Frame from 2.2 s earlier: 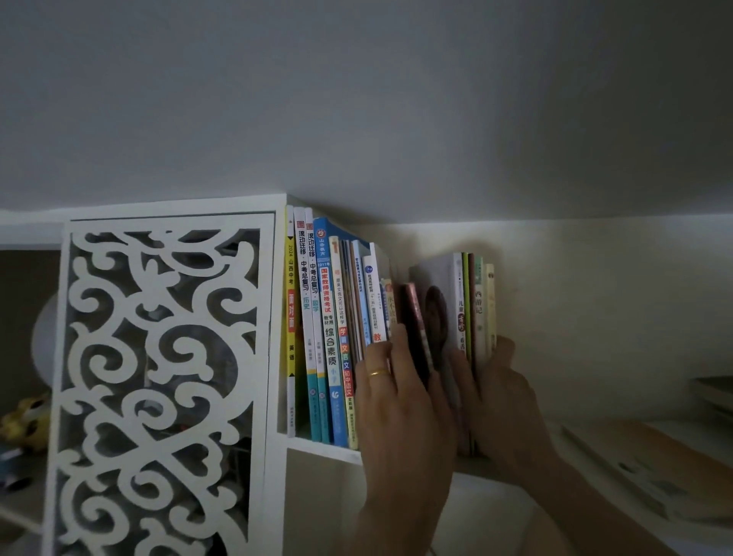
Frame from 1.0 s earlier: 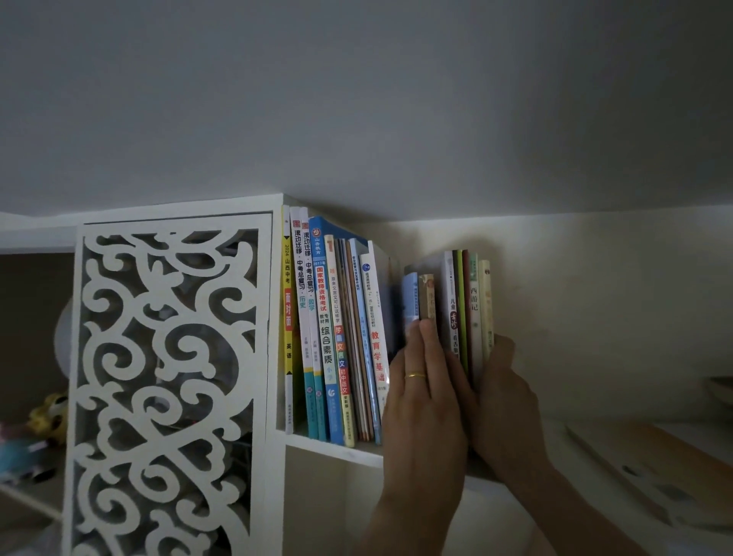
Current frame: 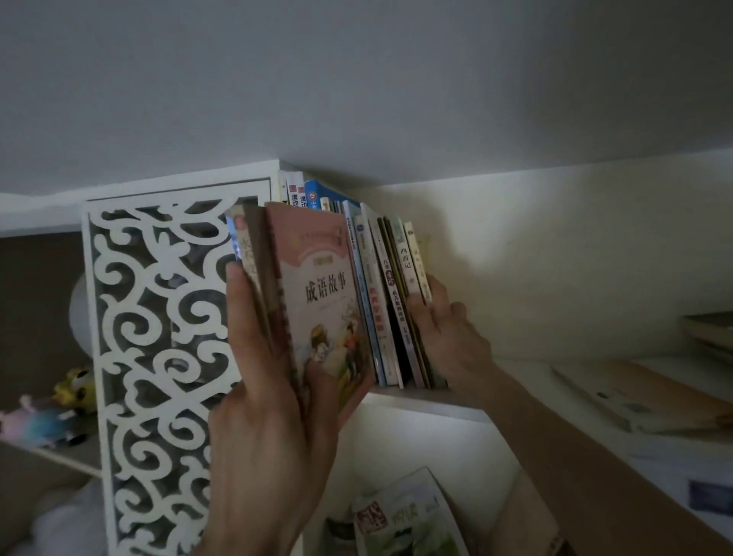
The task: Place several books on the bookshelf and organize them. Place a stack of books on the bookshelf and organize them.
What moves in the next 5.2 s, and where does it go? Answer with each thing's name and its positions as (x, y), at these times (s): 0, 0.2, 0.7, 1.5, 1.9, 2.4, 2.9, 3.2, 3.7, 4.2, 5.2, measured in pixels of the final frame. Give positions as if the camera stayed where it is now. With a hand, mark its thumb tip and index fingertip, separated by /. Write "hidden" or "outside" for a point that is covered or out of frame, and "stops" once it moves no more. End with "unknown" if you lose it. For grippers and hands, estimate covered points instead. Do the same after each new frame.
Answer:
small storybooks with pink cover: (309, 310) (358, 305) (481, 294) (443, 311) (428, 265) stops
brown textbook with white spine: hidden hidden hidden hidden outside outside outside outside (499, 272) (456, 292) (454, 280)
orange magazine with red-tipped spine: hidden hidden hidden hidden hidden outside outside outside (518, 280) (506, 278) (511, 265)
white Reader magazine: hidden hidden hidden hidden hidden outside outside outside (531, 280) (522, 277) (540, 265)
thin orange and green books: hidden hidden hidden hidden hidden hidden hidden outside (533, 269) (495, 295) (495, 295)
left hand: (329, 374)/(254, 277) (386, 374)/(302, 279) (521, 356)/(494, 312) (408, 365)/(410, 299) (721, 464)/(649, 388) outside outside outside (543, 304)/(488, 252) (474, 304)/(443, 254) (481, 304)/(452, 286)
right hand: (414, 289)/(422, 272) (480, 291)/(461, 301) (477, 339)/(474, 318) (435, 338)/(452, 331) (722, 360)/(686, 338) outside outside outside (499, 278)/(516, 247) (506, 287)/(506, 283) (476, 331)/(502, 280)

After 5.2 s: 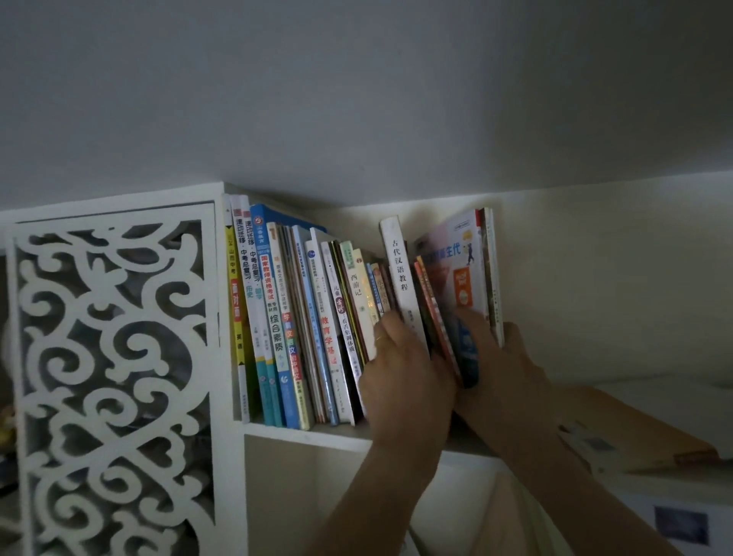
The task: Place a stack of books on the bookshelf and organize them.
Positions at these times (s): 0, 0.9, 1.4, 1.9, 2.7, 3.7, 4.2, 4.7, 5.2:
small storybooks with pink cover: (379, 292) (379, 292) (379, 292) (404, 291) (498, 280) (488, 279) (432, 290) (406, 308) (404, 309)
bunch of books with baby-photo cover: (355, 321) (355, 321) (355, 321) (378, 304) (466, 313) (455, 312) (401, 309) (379, 322) (376, 324)
brown textbook with white spine: (407, 310) hidden hidden (122, 411) (331, 326) (341, 299) (315, 297) (304, 289) (304, 289)
cream textbook with blue logo: (331, 335) (331, 335) (331, 335) (352, 323) (425, 322) (409, 317) (363, 328) (326, 313) (326, 313)
orange magazine with red-tipped spine: (467, 292) (420, 306) (421, 298) (438, 284) (531, 259) (519, 254) (456, 248) (434, 249) (440, 252)
white Reader magazine: (496, 292) (434, 312) (435, 304) (447, 284) (544, 258) (533, 259) (471, 253) (452, 254) (458, 257)
thin orange and green books: (438, 321) (378, 298) (382, 292) (406, 281) (512, 271) (499, 269) (437, 272) (410, 292) (411, 295)
right hand: (433, 363)/(459, 307) (318, 358)/(411, 294) (331, 368)/(417, 294) (351, 345)/(435, 285) (432, 335)/(527, 283) (417, 330)/(516, 277) (376, 315)/(451, 262) (362, 331)/(434, 263) (372, 328)/(441, 260)

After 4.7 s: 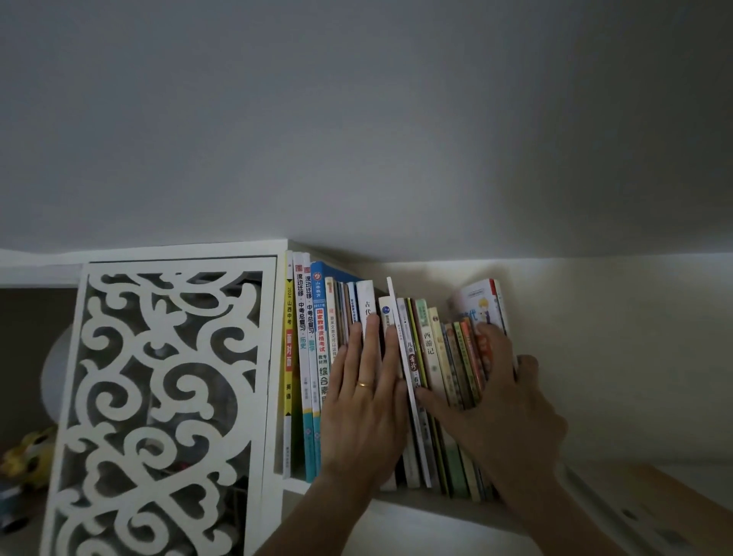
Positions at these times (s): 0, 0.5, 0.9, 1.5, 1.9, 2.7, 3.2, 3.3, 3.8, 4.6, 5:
small storybooks with pink cover: (460, 373) (460, 375) (473, 382) (473, 376) (473, 383) (457, 379) (568, 367) (583, 366) (596, 363) (522, 356) (496, 397)
bunch of books with baby-photo cover: (432, 384) (430, 387) (441, 393) (438, 388) (434, 395) (420, 391) (514, 380) (529, 379) (535, 381) (477, 375) (443, 371)
cream textbook with blue logo: (397, 384) (397, 384) (404, 374) (391, 380) (373, 441) (358, 450) (430, 391) (442, 379) (413, 389) (414, 364) (409, 394)
orange magazine with red-tipped spine: (487, 315) (494, 319) (500, 320) (497, 318) (487, 321) (476, 337) (584, 323) (601, 322) (599, 328) (525, 323) (485, 352)
white Reader magazine: (505, 321) (512, 325) (519, 327) (521, 329) (512, 330) (487, 339) (602, 329) (619, 328) (616, 331) (537, 329) (493, 352)
thin orange and green books: (474, 361) (476, 364) (484, 367) (478, 365) (477, 372) (458, 356) (559, 355) (572, 355) (579, 341) (505, 340) (477, 408)
left hand: (405, 386)/(385, 333) (420, 392)/(381, 339) (423, 413)/(393, 349) (412, 415)/(377, 388) (378, 463)/(340, 432) (372, 486)/(337, 430) (427, 399)/(394, 363) (439, 379)/(413, 347) (416, 423)/(385, 382) (445, 392)/(391, 347) (440, 418)/(412, 360)
right hand: (414, 392)/(485, 328) (425, 390)/(492, 326) (421, 416)/(498, 323) (415, 423)/(494, 322) (426, 422)/(489, 324) (404, 450)/(468, 336) (487, 410)/(571, 324) (495, 417)/(586, 328) (494, 426)/(586, 331) (437, 407)/(521, 319) (482, 385)/(495, 387)

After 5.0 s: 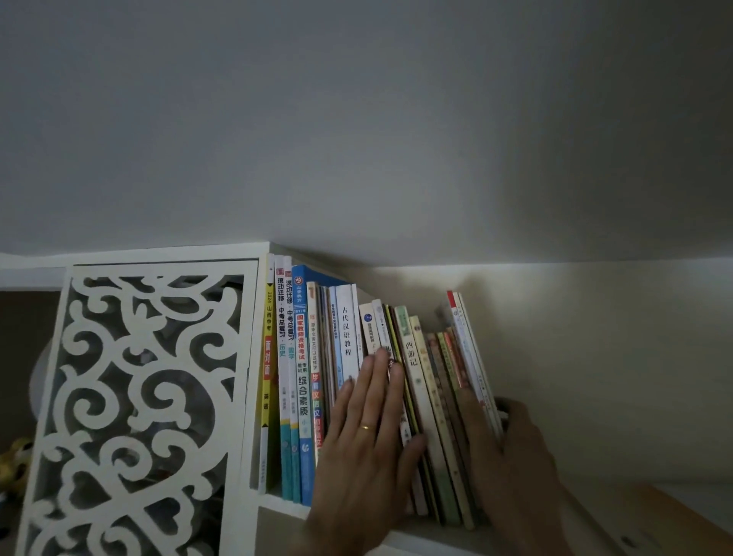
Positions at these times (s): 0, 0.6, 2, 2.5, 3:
orange magazine with red-tipped spine: (472, 361) (483, 383) (477, 414) (490, 429) (515, 456)
white Reader magazine: (481, 361) (503, 384) (532, 405) (487, 374) (662, 373)
small yellow book: hidden hidden (516, 405) (472, 388) hidden
left hand: (423, 432)/(396, 369) (453, 456)/(439, 387) (512, 446)/(456, 367) unknown
right hand: (466, 397)/(484, 399) (489, 419)/(489, 417) (507, 464)/(528, 419) (479, 429)/(485, 410) (685, 446)/(693, 397)

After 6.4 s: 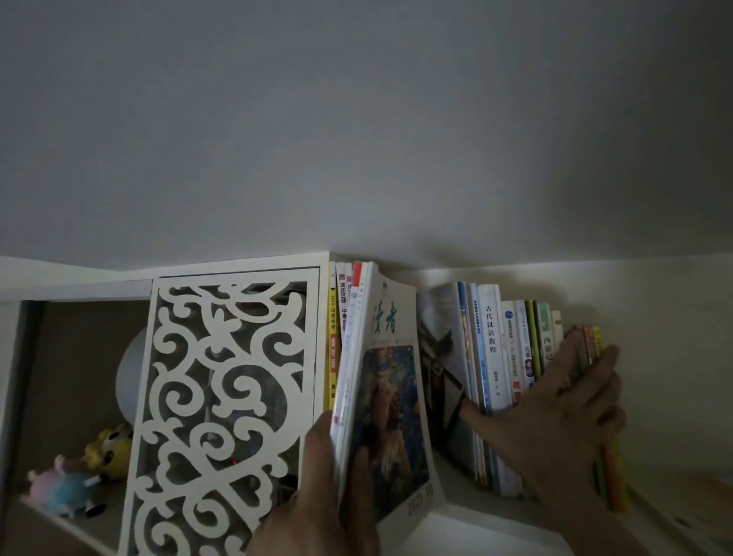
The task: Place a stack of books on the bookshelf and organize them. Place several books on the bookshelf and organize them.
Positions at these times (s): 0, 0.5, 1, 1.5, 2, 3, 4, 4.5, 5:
small storybooks with pink cover: hidden (579, 340) (571, 363) (494, 375) stops
bunch of books with baby-photo cover: hidden (546, 352) (536, 375) (466, 371) stops
brown textbook with white spine: hidden (505, 374) (495, 386) (438, 382) stops
cream textbook with blue logo: hidden (519, 369) (511, 387) (445, 383) stops
orange magazine with red-tipped spine: hidden (411, 354) (418, 355) (390, 378) stops
white Reader magazine: hidden (418, 354) (425, 355) (395, 378) stops
thin orange and green books: hidden (593, 346) (587, 354) (508, 370) stops
small yellow book: hidden (610, 402) (599, 351) (521, 367) stops
white and orange textbook: outside outside outside outside outside outside (530, 388) (543, 395) (547, 399)
orange paperback with barcode: (687, 510) (687, 510) (687, 510) (687, 510) (687, 510) outside (547, 390) (554, 396) (570, 390)

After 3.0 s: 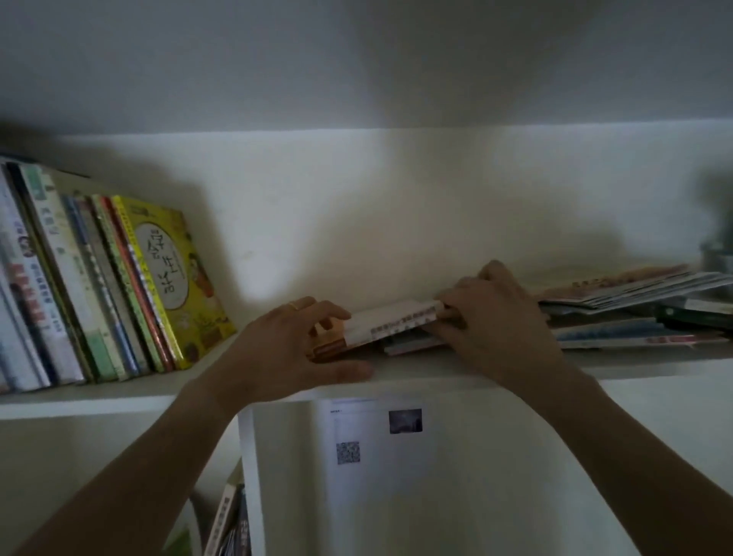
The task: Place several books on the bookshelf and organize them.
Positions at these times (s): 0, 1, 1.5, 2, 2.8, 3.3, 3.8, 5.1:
small storybooks with pink cover: (112, 287) (112, 287) (112, 287) (112, 287) (135, 264) (150, 250) (217, 250) (92, 273)
thin orange and green books: (134, 284) (134, 284) (134, 284) (134, 284) (155, 263) (169, 250) (235, 236) (113, 266)
small yellow book: (170, 281) (170, 281) (170, 281) (170, 281) (182, 255) (190, 238) (256, 230) (150, 265)
white and orange textbook: (384, 319) (135, 261) (152, 268) (125, 269) outside outside (86, 243) (41, 231)
orange paperback with barcode: (366, 336) (151, 258) (155, 265) (158, 257) (136, 260) (169, 253) (247, 233) (163, 276)
left hand: (369, 367)/(356, 316) (202, 364)/(135, 245) (184, 342)/(122, 247) (168, 329)/(114, 249) (2, 322)/outside outside (122, 287)/(58, 233) (93, 302)/(57, 241)
right hand: (425, 319)/(436, 309) (142, 343)/(169, 295) (149, 324)/(179, 296) (177, 296)/(179, 312) (141, 299)/(159, 290) (119, 312)/(187, 240) (181, 299)/(246, 274) (154, 302)/(192, 266)

